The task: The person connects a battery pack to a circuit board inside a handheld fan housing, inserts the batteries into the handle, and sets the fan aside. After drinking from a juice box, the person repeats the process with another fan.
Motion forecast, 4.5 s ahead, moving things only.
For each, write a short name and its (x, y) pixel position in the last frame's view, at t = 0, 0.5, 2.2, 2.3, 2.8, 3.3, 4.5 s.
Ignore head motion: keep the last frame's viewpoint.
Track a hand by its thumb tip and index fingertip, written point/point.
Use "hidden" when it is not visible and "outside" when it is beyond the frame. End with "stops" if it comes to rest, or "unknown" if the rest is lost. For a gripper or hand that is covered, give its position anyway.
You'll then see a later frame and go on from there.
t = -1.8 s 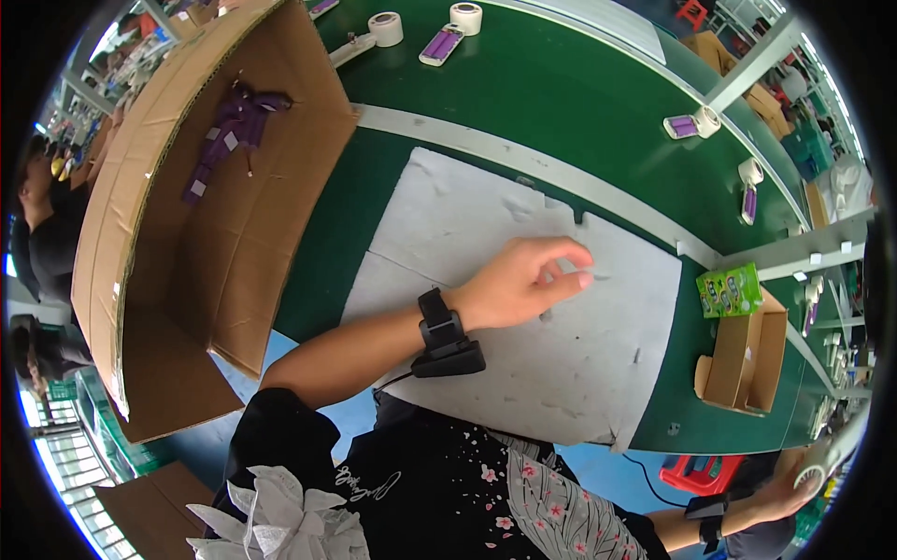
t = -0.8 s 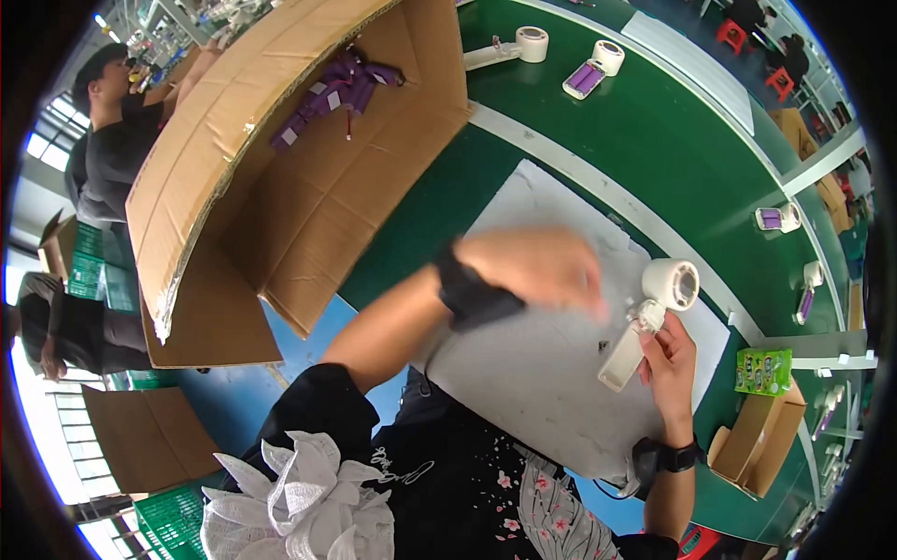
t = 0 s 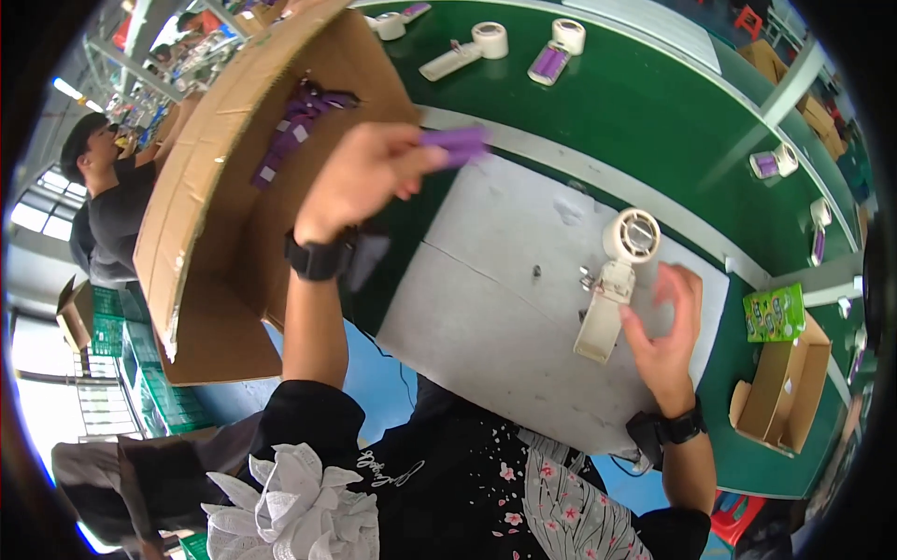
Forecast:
purple battery pack: (453, 144) (655, 299) (636, 329) (639, 328) (655, 327) (646, 336) (642, 329)
left hand: (440, 157)/(433, 167) (595, 287)/(601, 257) (592, 306)/(610, 300) (592, 305)/(607, 298) (596, 317)/(602, 306) (593, 307)/(620, 287) (594, 297)/(628, 281)
right hand: (636, 297)/(658, 262) (629, 303)/(652, 287) (615, 318)/(619, 302) (615, 318)/(621, 300) (619, 312)/(630, 300) (616, 313)/(620, 304) (611, 308)/(630, 281)

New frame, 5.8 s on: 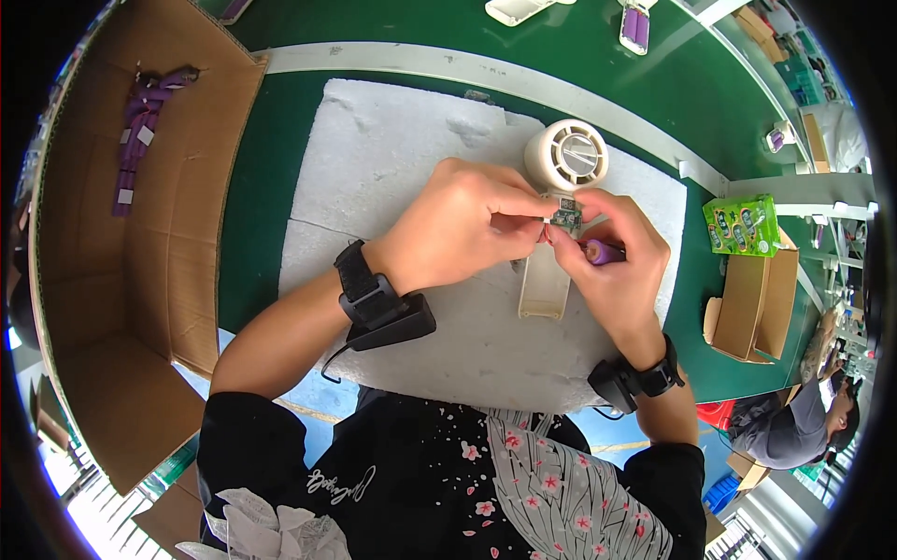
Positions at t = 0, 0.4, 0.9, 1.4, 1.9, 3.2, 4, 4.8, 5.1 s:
white handheld fan with circuit board: (562, 206) (562, 208) (560, 209) (563, 214) (559, 213) (542, 210) (545, 209) (544, 208) (551, 211)
purple battery pack: (604, 252) (602, 248) (612, 252) (613, 256) (607, 255) (582, 260) (581, 257) (583, 260) (597, 259)
small white adhesive backing paper: hidden hidden hidden hidden hidden hidden (594, 255) (601, 255) (619, 257)
left hand: (532, 230)/(554, 208) (532, 230)/(555, 209) (526, 231)/(557, 211) (535, 251)/(566, 207) (531, 248)/(564, 206) (520, 239)/(555, 214) (519, 231)/(552, 211) (526, 233)/(558, 211) (529, 228)/(560, 211)
right hand: (558, 231)/(577, 197) (558, 229)/(572, 193) (564, 231)/(575, 204) (569, 235)/(581, 217) (568, 233)/(575, 211) (581, 279)/(603, 244) (606, 271)/(606, 257) (615, 277)/(613, 266) (643, 259)/(639, 248)

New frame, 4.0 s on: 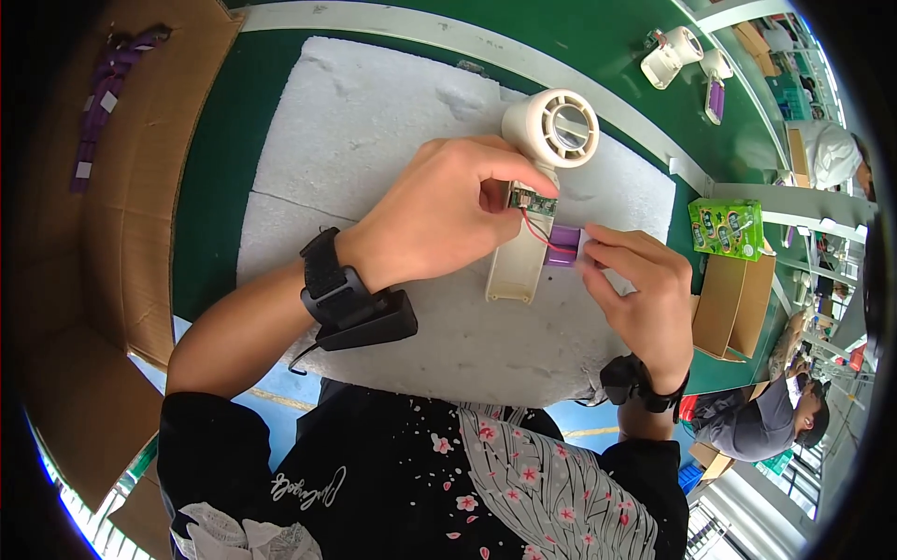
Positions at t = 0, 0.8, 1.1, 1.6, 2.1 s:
white handheld fan with circuit board: (670, 59) (670, 59) (670, 59) (710, 84) (648, 51)
small white adhesive backing paper: (583, 245) (591, 245) (607, 249) (655, 65) hidden
left hand: (507, 214)/(544, 195) (515, 217)/(551, 196) (519, 212)/(553, 196) stops
right hand: (593, 262)/(596, 248) (602, 269)/(601, 258) (631, 252)/(629, 241) (672, 93)/(686, 82) (659, 43)/(664, 8)

